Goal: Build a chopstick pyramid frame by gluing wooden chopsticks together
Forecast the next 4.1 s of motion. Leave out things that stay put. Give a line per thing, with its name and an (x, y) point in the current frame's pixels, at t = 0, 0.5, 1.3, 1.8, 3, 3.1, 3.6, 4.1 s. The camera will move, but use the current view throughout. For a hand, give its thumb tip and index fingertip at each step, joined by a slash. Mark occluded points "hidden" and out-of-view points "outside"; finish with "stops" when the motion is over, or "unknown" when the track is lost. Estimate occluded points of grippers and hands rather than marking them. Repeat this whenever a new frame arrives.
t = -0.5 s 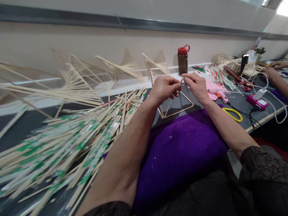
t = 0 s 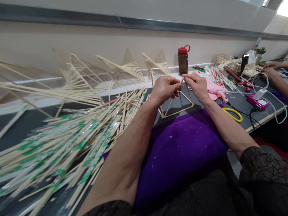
left hand: (181, 86)/(182, 88) (181, 86)/(182, 88) (181, 86)/(183, 87) (181, 86)/(182, 88) (180, 86)/(183, 88) (180, 86)/(183, 88) (180, 83)/(183, 79) (181, 83)/(182, 84)

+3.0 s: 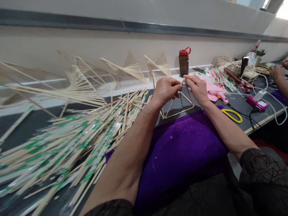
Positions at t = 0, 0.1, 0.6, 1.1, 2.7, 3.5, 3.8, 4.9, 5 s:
left hand: (181, 87)/(183, 89) (181, 88)/(183, 89) (181, 84)/(183, 80) (181, 85)/(183, 85) (180, 83)/(183, 84) unknown
right hand: (185, 80)/(180, 78) (185, 80)/(181, 78) (184, 82)/(182, 80) (182, 78)/(180, 81) (183, 73)/(182, 80) (185, 78)/(183, 83) stops

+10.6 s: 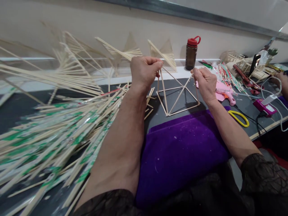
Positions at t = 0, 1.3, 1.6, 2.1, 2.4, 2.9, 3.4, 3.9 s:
left hand: (161, 65)/(164, 65) (158, 69)/(158, 67) (160, 82)/(160, 79) (162, 84)/(161, 82) (163, 83)/(163, 81) (164, 82)/(165, 80) (157, 84)/(158, 79) (165, 108)/(171, 106)
right hand: (193, 67)/(189, 75) (200, 66)/(194, 75) (200, 88)/(199, 90) (200, 100)/(197, 100) (200, 98)/(197, 99) (201, 96)/(198, 98) (212, 75)/(211, 79) (184, 108)/(181, 111)

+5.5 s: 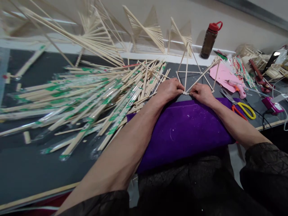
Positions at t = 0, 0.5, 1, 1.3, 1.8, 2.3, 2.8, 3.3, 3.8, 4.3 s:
left hand: (181, 92)/(184, 91) (182, 92)/(185, 91) (178, 91)/(184, 90) (165, 84)/(169, 85) (174, 86)/(177, 85) (171, 77)/(173, 80) (169, 77)/(168, 78) (163, 72)/(164, 72) (174, 81)/(174, 84) (179, 90)/(181, 91)

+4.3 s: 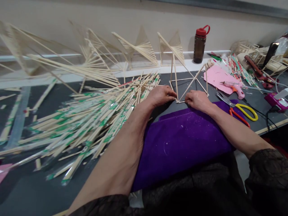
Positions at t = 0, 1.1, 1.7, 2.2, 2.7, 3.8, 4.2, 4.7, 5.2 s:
pink hot glue gun: (235, 86) (235, 86) (235, 86) (236, 85) (237, 75) (207, 93) (206, 94) stops
chopstick pyramid frame: (188, 81) (187, 77) (188, 75) (188, 76) (188, 76) (187, 76) stops
left hand: (174, 99)/(177, 99) (184, 96)/(185, 96) stops
right hand: (188, 100)/(186, 102) (195, 95)/(193, 96) (224, 84)/(223, 85) (237, 86)/(240, 89) (237, 78)/(233, 84) (208, 103)/(207, 98) (208, 104)/(207, 96) (208, 104)/(207, 95) (207, 105)/(208, 99)

